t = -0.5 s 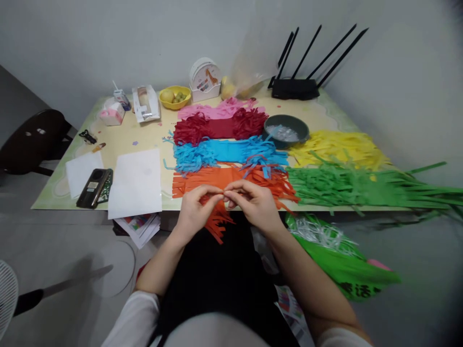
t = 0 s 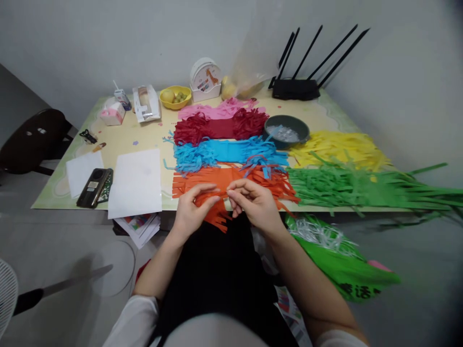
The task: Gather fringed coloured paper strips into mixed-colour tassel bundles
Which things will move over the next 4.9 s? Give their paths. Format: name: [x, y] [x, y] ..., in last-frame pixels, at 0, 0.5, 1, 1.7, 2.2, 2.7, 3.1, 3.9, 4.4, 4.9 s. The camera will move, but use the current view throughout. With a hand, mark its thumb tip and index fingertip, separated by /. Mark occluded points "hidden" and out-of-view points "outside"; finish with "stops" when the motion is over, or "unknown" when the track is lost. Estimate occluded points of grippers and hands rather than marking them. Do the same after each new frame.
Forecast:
orange fringed paper tassel: [214, 208] [211, 212] [175, 198] [128, 142] stops
blue fringed paper sheet: [229, 151] [229, 151] [229, 151] [229, 151] [232, 149] [230, 150] [229, 149] [203, 129] [154, 115] [211, 169]
left hand: [220, 197]/[218, 190] [221, 200]/[219, 196] [165, 169]/[166, 174] [161, 124]/[158, 121] unknown
right hand: [226, 193]/[226, 193] [225, 193]/[225, 193] [226, 184]/[223, 180] [238, 160]/[236, 159] [239, 155]/[239, 158] [238, 154]/[237, 157] [235, 153]/[235, 151] [235, 133]/[236, 132] [219, 141]/[221, 139] [229, 170]/[218, 165]

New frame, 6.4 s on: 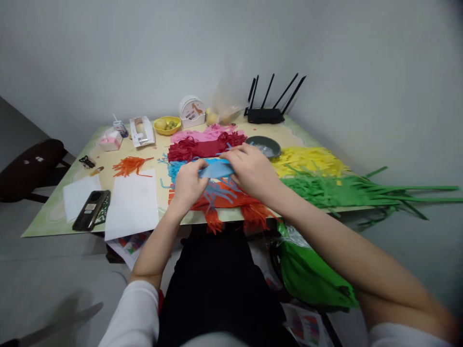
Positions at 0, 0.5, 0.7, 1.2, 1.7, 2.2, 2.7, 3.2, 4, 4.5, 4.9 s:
blue fringed paper sheet: [217, 170] [221, 174] [221, 179] [224, 186] [225, 194] [221, 197] [222, 196] [222, 195] stops
left hand: [205, 175]/[210, 171] [202, 177]/[209, 168] [199, 182]/[210, 179] [214, 189]/[215, 187] [212, 196]/[203, 199] [213, 196]/[201, 201] [202, 199]/[207, 200] [210, 197]/[206, 192] [206, 194]/[212, 194] [212, 198]/[212, 196] [211, 197]/[215, 193]
right hand: [228, 171]/[218, 159] [246, 171]/[231, 166] [248, 175]/[235, 176] [255, 182]/[238, 188] [238, 199]/[226, 180] [233, 195]/[241, 197] [244, 195]/[238, 200] [239, 196]/[236, 193] [245, 194]/[238, 193] stops

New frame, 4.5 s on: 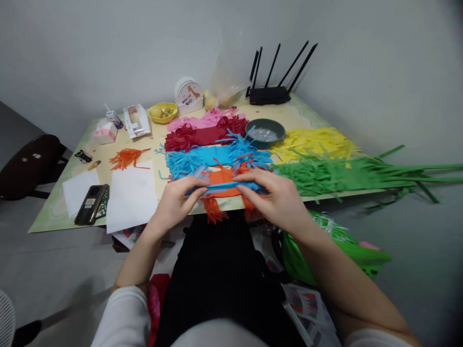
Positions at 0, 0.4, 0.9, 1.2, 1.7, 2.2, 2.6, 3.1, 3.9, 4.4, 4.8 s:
blue fringed paper sheet: [221, 187] [221, 187] [222, 188] [222, 186] [223, 189] [223, 188] [224, 194] [216, 195] [209, 186] [237, 235] [223, 217]
left hand: [207, 190]/[207, 187] [205, 189]/[210, 185] [206, 192]/[210, 187] [206, 189]/[207, 186] [209, 193]/[204, 195] [213, 193]/[216, 183] [215, 193]/[218, 193] [209, 192]/[215, 190] [202, 176]/[205, 181] [241, 264]/[254, 272] [230, 212]/[230, 212]
right hand: [240, 187]/[235, 181] [239, 188]/[234, 183] [239, 189]/[234, 183] [241, 187]/[237, 185] [238, 190]/[244, 194] [237, 189]/[230, 181] [232, 204]/[221, 189] [214, 199]/[214, 200] [258, 128]/[254, 131] [256, 139]/[259, 138] [271, 131]/[268, 129]

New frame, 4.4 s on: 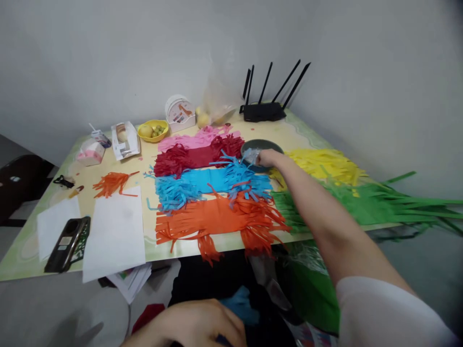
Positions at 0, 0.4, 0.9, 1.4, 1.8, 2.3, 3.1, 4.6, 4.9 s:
blue fringed paper sheet: [239, 307] [220, 281] [217, 282] [211, 276] [202, 240] [204, 242] [210, 256] [90, 195] [102, 190]
left hand: outside [229, 276]/[228, 272] [232, 294]/[232, 285] [222, 272]/[221, 270] [206, 221]/[205, 222] [207, 235]/[209, 236] [212, 250]/[211, 239] [112, 180]/[111, 180] [129, 171]/[126, 171]
right hand: [254, 162]/[257, 161] [269, 155]/[266, 152] [273, 152]/[272, 150] [274, 152]/[269, 154] [216, 216]/[210, 213] [210, 240]/[205, 240] [210, 248]/[213, 238] [203, 221]/[202, 221] [223, 193]/[221, 196]

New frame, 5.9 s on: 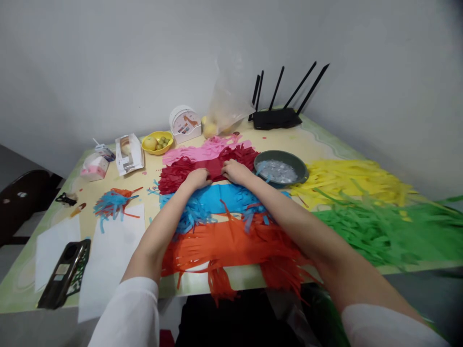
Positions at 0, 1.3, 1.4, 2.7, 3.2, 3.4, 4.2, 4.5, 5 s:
dark red fringed paper sheet: [213, 169] [178, 154] [146, 148] [204, 307] [216, 331] [227, 333] [233, 322] [234, 340] outside
left hand: [211, 182]/[210, 178] [151, 148]/[151, 150] [122, 144]/[123, 146] [185, 291]/[189, 284] [201, 323]/[202, 312] [208, 346]/[198, 315] [197, 315]/[195, 287] [178, 324]/[186, 335] [218, 339]/[198, 337]
right hand: [224, 174]/[223, 176] [208, 158]/[210, 154] [213, 158]/[215, 156] [218, 303]/[206, 257] [240, 312]/[227, 298] [259, 342]/[255, 321] [284, 332]/[263, 300] outside outside/[255, 342]

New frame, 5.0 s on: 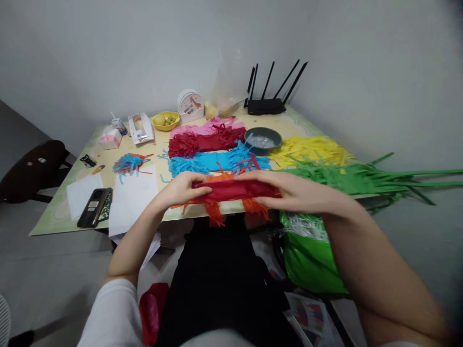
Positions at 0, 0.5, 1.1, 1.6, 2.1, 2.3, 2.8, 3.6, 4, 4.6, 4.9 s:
dark red fringed paper sheet: [226, 190] [216, 192] [222, 186] [224, 187] [223, 187] [224, 185] [223, 184] [223, 187] [222, 183] [221, 194] [227, 198]
left hand: [213, 190]/[202, 196] [200, 196]/[204, 177] [209, 182]/[204, 188] [195, 192]/[205, 192] [207, 188]/[193, 196] [208, 187]/[206, 178] [205, 186]/[206, 184] [209, 190]/[204, 192] [203, 187]/[207, 182] [205, 194]/[212, 192] [221, 201]/[223, 203]
right hand: [252, 197]/[231, 184] [234, 190]/[236, 193] [240, 183]/[242, 185] [251, 187]/[246, 193] [248, 188]/[249, 196] [243, 186]/[241, 177] [244, 186]/[238, 182] [241, 186]/[239, 185] [242, 184]/[237, 181] [249, 197]/[235, 204] [251, 202]/[237, 210]

